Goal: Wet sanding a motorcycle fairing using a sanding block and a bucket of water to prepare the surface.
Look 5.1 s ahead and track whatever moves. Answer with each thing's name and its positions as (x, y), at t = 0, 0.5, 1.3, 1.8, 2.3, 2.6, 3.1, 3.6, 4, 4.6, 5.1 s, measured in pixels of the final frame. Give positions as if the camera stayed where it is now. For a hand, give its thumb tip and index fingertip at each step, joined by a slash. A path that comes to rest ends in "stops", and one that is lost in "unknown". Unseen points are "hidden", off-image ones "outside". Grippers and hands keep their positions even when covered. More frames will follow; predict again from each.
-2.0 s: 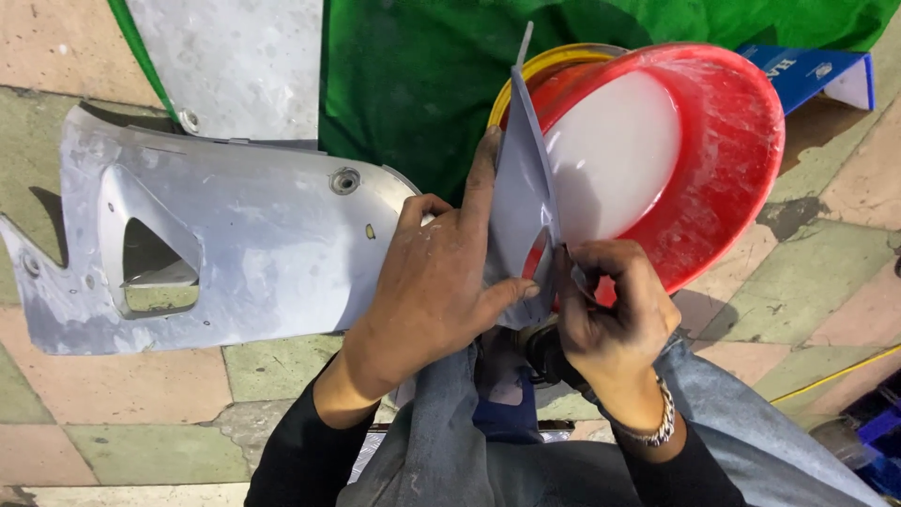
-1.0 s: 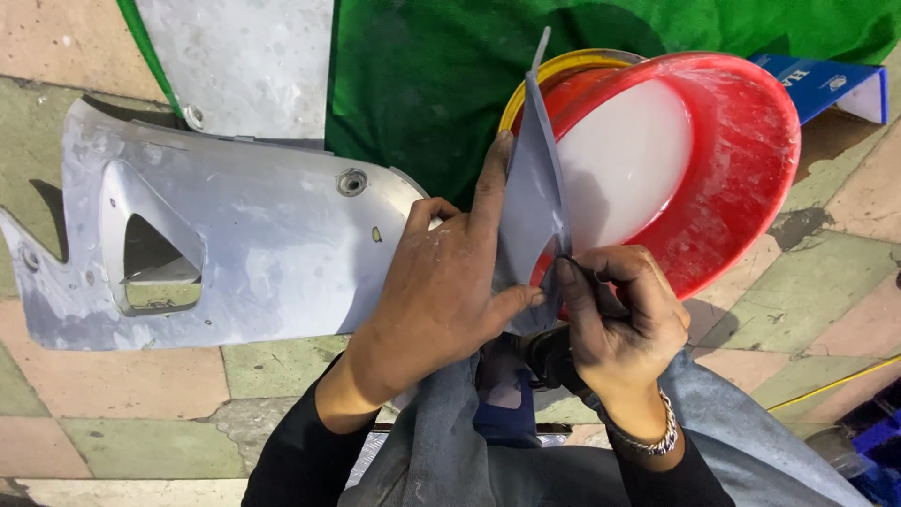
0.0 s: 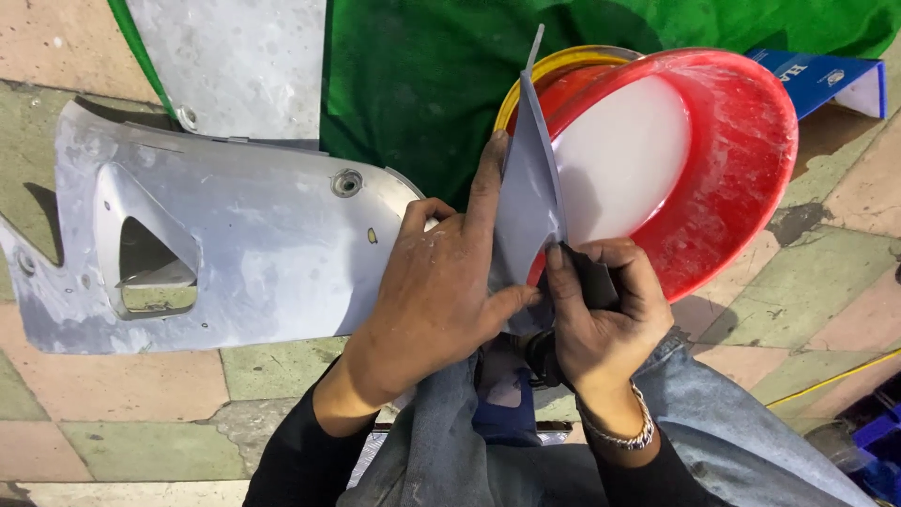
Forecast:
dark folded sandpaper: (591, 277) (583, 278) (579, 280) (583, 277) (585, 274) (591, 272) (592, 277) (598, 271) (600, 268) (649, 254) (599, 266)
right hand: (556, 248)/(580, 265) (555, 240)/(575, 257) (562, 243)/(573, 262) (562, 245)/(575, 259) (561, 242)/(577, 253) (565, 240)/(580, 253) (558, 251)/(575, 265) (556, 256)/(572, 238) (553, 263)/(559, 249) (626, 234)/(620, 214) (562, 227)/(581, 242)

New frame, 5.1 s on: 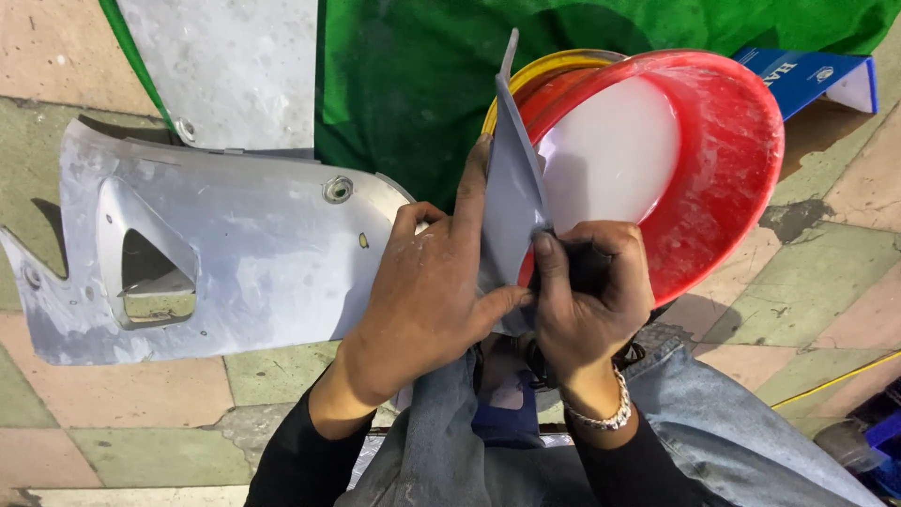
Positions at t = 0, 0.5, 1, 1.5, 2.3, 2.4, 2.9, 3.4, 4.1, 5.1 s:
dark folded sandpaper: (584, 266) (576, 254) (571, 250) (605, 255) (576, 241) (576, 241) (577, 247) (655, 209) (602, 241) (634, 264)
right hand: (547, 229)/(566, 243) (547, 228)/(564, 237) (540, 224)/(551, 231) (598, 228)/(594, 224) (539, 211)/(562, 227) (539, 212)/(564, 227) (538, 222)/(563, 223) (636, 185)/(650, 196) (554, 233)/(585, 225) (598, 252)/(616, 243)

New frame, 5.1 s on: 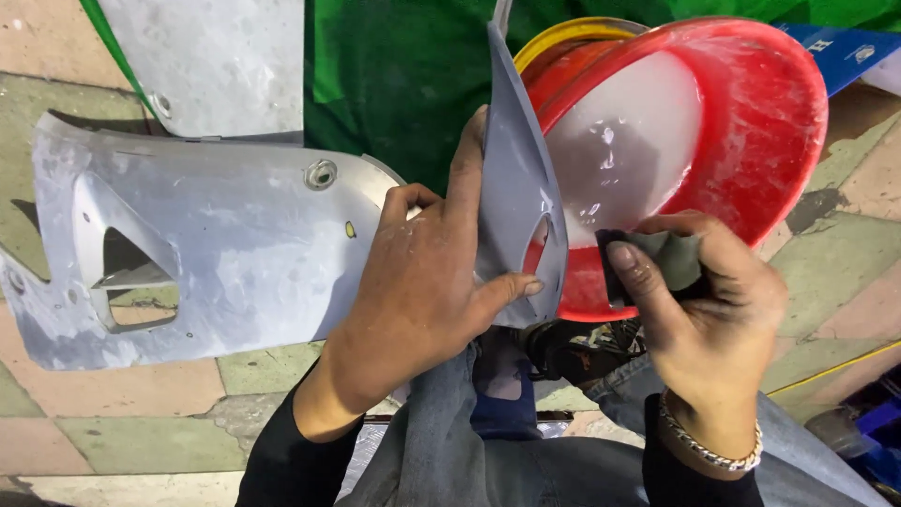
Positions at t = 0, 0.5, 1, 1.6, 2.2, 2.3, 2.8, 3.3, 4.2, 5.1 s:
dark folded sandpaper: (656, 263) (597, 258) (592, 249) (595, 260) (591, 259) (590, 264) (596, 263) (595, 259) (594, 262) (624, 272)
right hand: (617, 248)/(637, 239) (550, 231)/(573, 231) (553, 219)/(567, 223) (548, 234)/(561, 225) (552, 227)/(571, 238) (553, 228)/(570, 240) (556, 227)/(570, 231) (555, 222)/(572, 230) (552, 222)/(570, 227) (591, 244)/(608, 246)

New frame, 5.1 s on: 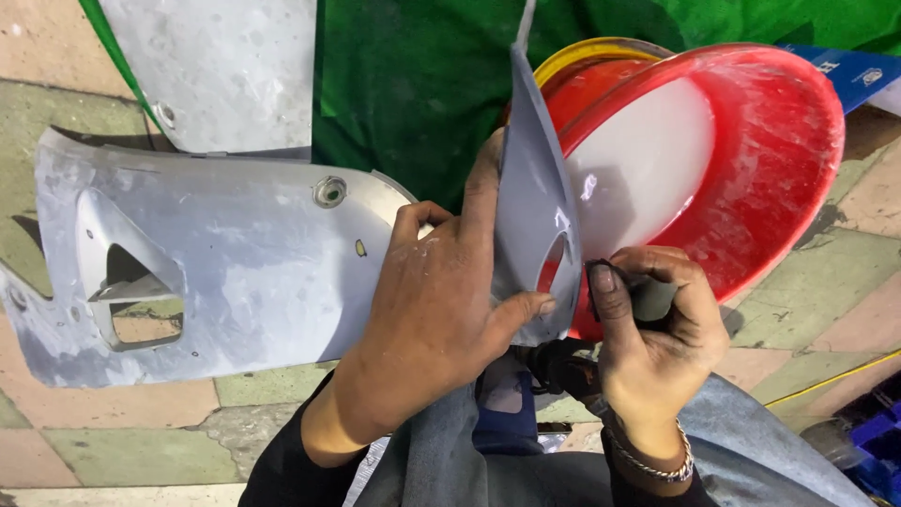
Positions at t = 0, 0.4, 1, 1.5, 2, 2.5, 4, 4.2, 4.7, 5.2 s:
dark folded sandpaper: (641, 296) (608, 288) (603, 283) (608, 293) (613, 292) (599, 286) (626, 292) (621, 281) (621, 288) (618, 294)
left hand: (554, 303)/(495, 136) (557, 302)/(494, 136) (555, 301)/(495, 138) (556, 306)/(495, 137) (560, 304)/(497, 135) (536, 297)/(497, 138) (558, 305)/(497, 139) stops
right hand: (606, 267)/(624, 269) (576, 246)/(590, 258) (576, 241)/(589, 254) (576, 254)/(587, 266) (577, 247)/(588, 262) (574, 238)/(579, 256) (586, 272)/(608, 282) (591, 261)/(611, 255) (587, 246)/(598, 251) (592, 252)/(593, 260)

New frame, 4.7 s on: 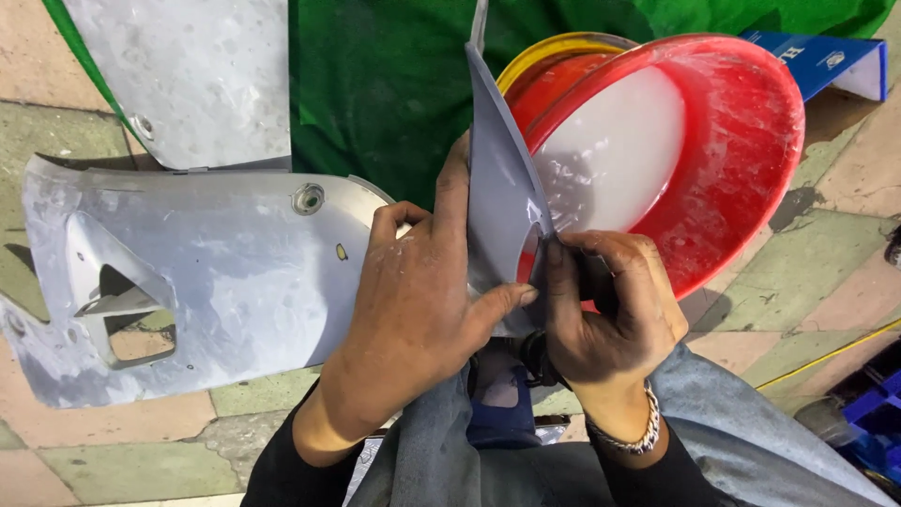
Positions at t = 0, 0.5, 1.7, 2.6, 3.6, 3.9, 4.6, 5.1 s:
dark folded sandpaper: (594, 277) (591, 282) (566, 277) (573, 284) (608, 264) (577, 250) (564, 258) (558, 263)
right hand: (561, 238)/(570, 243) (565, 244)/(565, 252) (543, 246)/(555, 243) (540, 256)/(551, 260) (573, 276)/(600, 255) (556, 274)/(579, 225) (526, 254)/(529, 226) (541, 245)/(547, 234)

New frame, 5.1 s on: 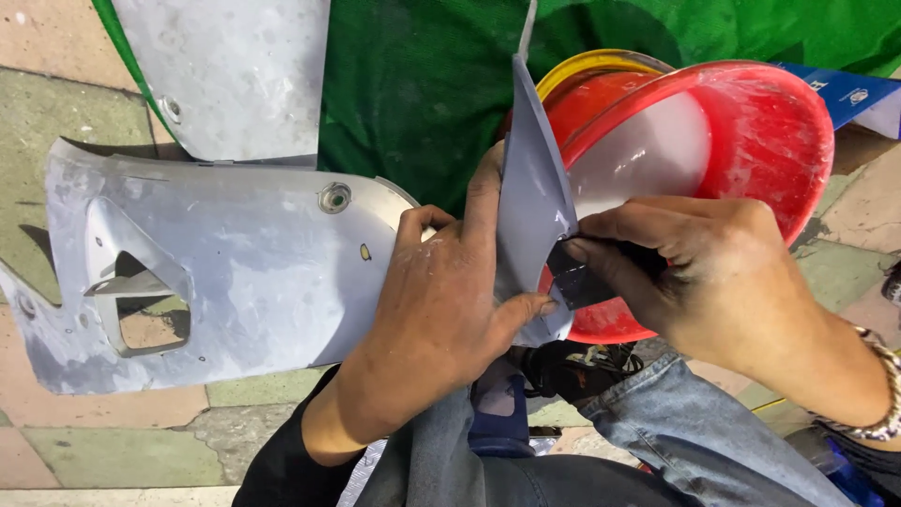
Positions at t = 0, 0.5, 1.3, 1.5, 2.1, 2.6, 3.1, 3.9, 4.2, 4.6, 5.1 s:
small grey fairing panel: (535, 203) (534, 222) (537, 230) (535, 228) (534, 224) (537, 211) (545, 217) (558, 217) stops
dark folded sandpaper: (591, 270) (614, 281) (602, 305) (601, 307) (590, 276) (600, 269) (597, 274) (613, 274) (618, 273) (606, 267) (608, 280)
left hand: (559, 307)/(499, 145) (556, 295)/(489, 152) (571, 287)/(495, 157) (552, 283)/(496, 156) (554, 279)/(500, 151) (559, 270)/(493, 133) (562, 274)/(509, 133) (581, 256)/(515, 164) (581, 258)/(516, 162) (579, 265)/(517, 159) (568, 262)/(511, 160)
right hand: (575, 252)/(582, 241) (576, 268)/(616, 255) (579, 305)/(600, 287) (579, 304)/(602, 291) (586, 259)/(599, 253) (594, 251)/(617, 251) (597, 250)/(611, 251) (591, 256)/(612, 262) (593, 247)/(617, 259) (579, 251)/(575, 235) (579, 254)/(600, 259)

